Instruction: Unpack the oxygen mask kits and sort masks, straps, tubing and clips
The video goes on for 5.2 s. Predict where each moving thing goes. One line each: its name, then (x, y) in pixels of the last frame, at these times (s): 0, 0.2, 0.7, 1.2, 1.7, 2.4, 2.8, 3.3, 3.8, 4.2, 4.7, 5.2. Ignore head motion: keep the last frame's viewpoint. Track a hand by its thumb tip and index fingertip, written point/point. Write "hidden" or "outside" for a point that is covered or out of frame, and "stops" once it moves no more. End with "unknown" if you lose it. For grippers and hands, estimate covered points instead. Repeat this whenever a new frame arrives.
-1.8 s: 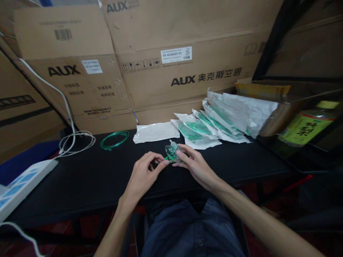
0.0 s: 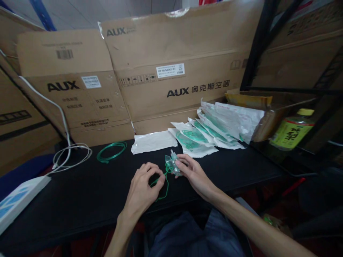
clear green oxygen mask: (173, 164) (171, 168) (169, 171) (165, 173) (167, 171) (173, 165) (170, 167) (172, 167) (177, 166) (175, 167) (177, 166) (181, 163)
green elastic strap: (163, 184) (165, 185) (159, 181) (162, 175) (162, 186) (167, 180) (165, 182) (163, 181) (169, 175) (166, 173) (164, 185) (137, 186)
left hand: (163, 176)/(163, 179) (167, 177)/(168, 177) (165, 177)/(167, 182) (163, 182)/(165, 190) (165, 177)/(163, 185) (163, 175)/(161, 177) (168, 179)/(165, 187) (166, 177)/(167, 182) (163, 185)/(164, 193) (165, 181)/(162, 191) (166, 183)/(161, 195) (134, 170)/(132, 181)
right hand: (176, 162)/(175, 159) (174, 164)/(175, 161) (170, 180)/(168, 170) (171, 180)/(163, 175) (171, 179)/(165, 176) (174, 168)/(174, 166) (172, 174)/(173, 169) (169, 175)/(170, 161) (173, 174)/(176, 160) (171, 174)/(175, 160) (174, 171)/(176, 160) (175, 167)/(181, 157)

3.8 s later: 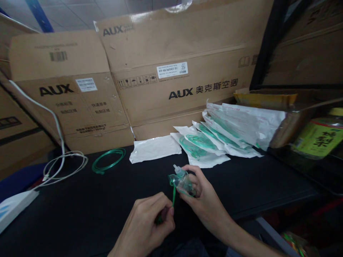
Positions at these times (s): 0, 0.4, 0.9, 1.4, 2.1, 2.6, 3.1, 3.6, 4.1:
clear green oxygen mask: (182, 181) (181, 183) (183, 182) (187, 178) (183, 182) (175, 182) (165, 188) (172, 189) (174, 185)
green elastic strap: (173, 201) (169, 199) (167, 219) (130, 221) (43, 219) (39, 229) stops
small metal nose clip: hidden hidden hidden hidden hidden (177, 188) (164, 194) (169, 190) (169, 188)
left hand: (166, 208)/(167, 219) (167, 202)/(164, 215) (169, 204)/(163, 222) (129, 189)/(127, 203) (54, 217)/(57, 211) (171, 185)/(164, 169) (155, 179)/(163, 197) (159, 181)/(163, 185) (164, 189)/(167, 192)
right hand: (177, 192)/(180, 173) (175, 194)/(179, 174) (178, 189)/(181, 174) (180, 184)/(187, 169) (176, 190)/(179, 172) (175, 197)/(172, 170) (172, 203)/(168, 178) (170, 197)/(172, 185) (173, 191)/(174, 180)

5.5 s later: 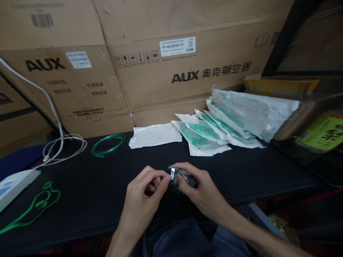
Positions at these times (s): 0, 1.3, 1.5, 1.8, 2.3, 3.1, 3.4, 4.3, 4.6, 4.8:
clear green oxygen mask: (181, 178) (180, 177) (181, 178) (180, 179) (181, 180) (184, 191) (179, 183) (173, 185) (170, 189) (169, 190)
small metal nose clip: (173, 173) (175, 172) (175, 173) (176, 172) (176, 174) (173, 186) (165, 182) (155, 182) (115, 187) (92, 191)
left hand: (168, 178)/(168, 178) (175, 178)/(175, 182) (176, 178)/(176, 183) (176, 177)/(177, 182) (175, 177)/(176, 184) (174, 195)/(175, 178) (167, 188)/(170, 178) (156, 187)/(156, 177) (119, 190)/(114, 184) (98, 196)/(97, 180)
right hand: (176, 179)/(170, 173) (181, 175)/(171, 170) (180, 175)/(172, 168) (181, 176)/(173, 171) (181, 173)/(173, 170) (177, 174)/(177, 191) (172, 186)/(172, 179) (169, 186)/(168, 186) (168, 190)/(166, 187) (167, 191)/(165, 188)

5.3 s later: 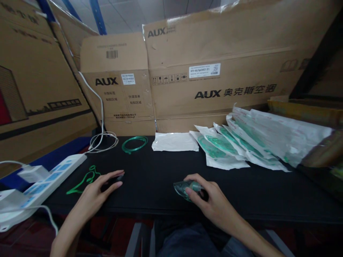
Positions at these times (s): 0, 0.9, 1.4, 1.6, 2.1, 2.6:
clear green oxygen mask: (187, 189) (187, 184) (175, 178) (162, 167) (151, 160) (153, 159)
left hand: (121, 184)/(122, 172) (179, 181)/(181, 181) (169, 173)/(166, 177) (174, 182)/(172, 192) (183, 188)/(181, 197) (176, 179)/(175, 186)
right hand: (186, 189)/(183, 186) (187, 193)/(180, 178) (177, 183)/(174, 173) (159, 166)/(158, 162) (151, 154)/(150, 156) (153, 153)/(153, 156)

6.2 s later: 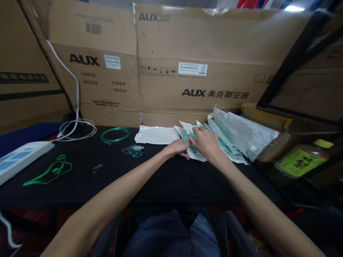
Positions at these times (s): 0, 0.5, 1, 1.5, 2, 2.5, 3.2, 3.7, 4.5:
white and clear pouch: (190, 141) (192, 130) (176, 112) (179, 116) (178, 120) (181, 131) (165, 125) (160, 129) (153, 136)
oxygen mask bundled with green tubing and strap: (186, 137) (193, 129) (176, 109) (181, 120) (185, 129) (188, 138) (199, 141) (205, 138) (198, 136)
left hand: (194, 142)/(191, 150) (194, 128)/(197, 133) (170, 113)/(173, 117) (175, 129)/(172, 119) (176, 126)/(178, 128) (177, 129)/(176, 140) (157, 123)/(163, 131) unknown
right hand: (190, 135)/(191, 133) (202, 129)/(202, 131) (202, 125)/(198, 129) (189, 133)/(191, 131) (195, 134)/(194, 131) (198, 132)/(196, 131) (213, 135)/(207, 132) (225, 134)/(218, 136) (214, 131)/(206, 131)

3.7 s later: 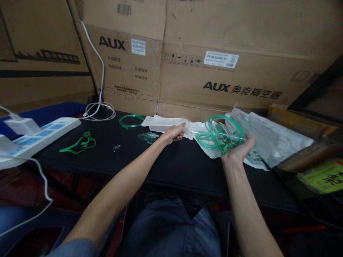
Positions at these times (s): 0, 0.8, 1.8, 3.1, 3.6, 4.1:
white and clear pouch: (176, 120) (168, 125) (170, 127) stops
oxygen mask bundled with green tubing and strap: (222, 135) (217, 131) (211, 134) (202, 150) (196, 164) (193, 163)
right hand: (247, 133)/(239, 134) (236, 128)/(227, 127) (230, 127)/(224, 130) (216, 138)/(208, 143) (212, 164)/(212, 151) (197, 165)/(194, 163)

